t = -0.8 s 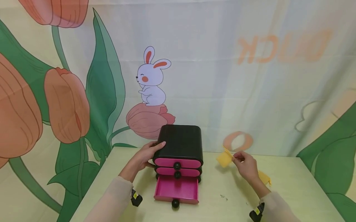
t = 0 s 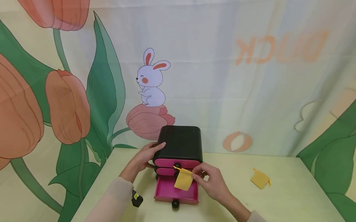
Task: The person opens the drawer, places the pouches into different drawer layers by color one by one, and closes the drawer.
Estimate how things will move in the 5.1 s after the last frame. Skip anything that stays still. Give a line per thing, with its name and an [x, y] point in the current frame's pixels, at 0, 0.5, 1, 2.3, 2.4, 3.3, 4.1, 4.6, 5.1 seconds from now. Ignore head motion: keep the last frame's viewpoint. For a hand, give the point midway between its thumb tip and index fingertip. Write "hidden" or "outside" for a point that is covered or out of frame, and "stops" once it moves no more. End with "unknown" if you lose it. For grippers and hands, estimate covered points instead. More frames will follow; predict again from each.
yellow drawstring pouch: [184, 179] [174, 188] stops
yellow drawstring pouch: [260, 179] [260, 179] [260, 179] [260, 179] [260, 179] [246, 176] [198, 180] [189, 188] [186, 190]
right hand: [191, 169] [182, 177] [178, 180] [244, 167] [251, 166] [248, 167] [205, 169] [194, 176] [191, 177]

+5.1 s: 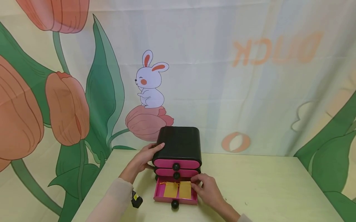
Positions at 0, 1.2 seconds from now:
right hand: [190, 177] [175, 197]

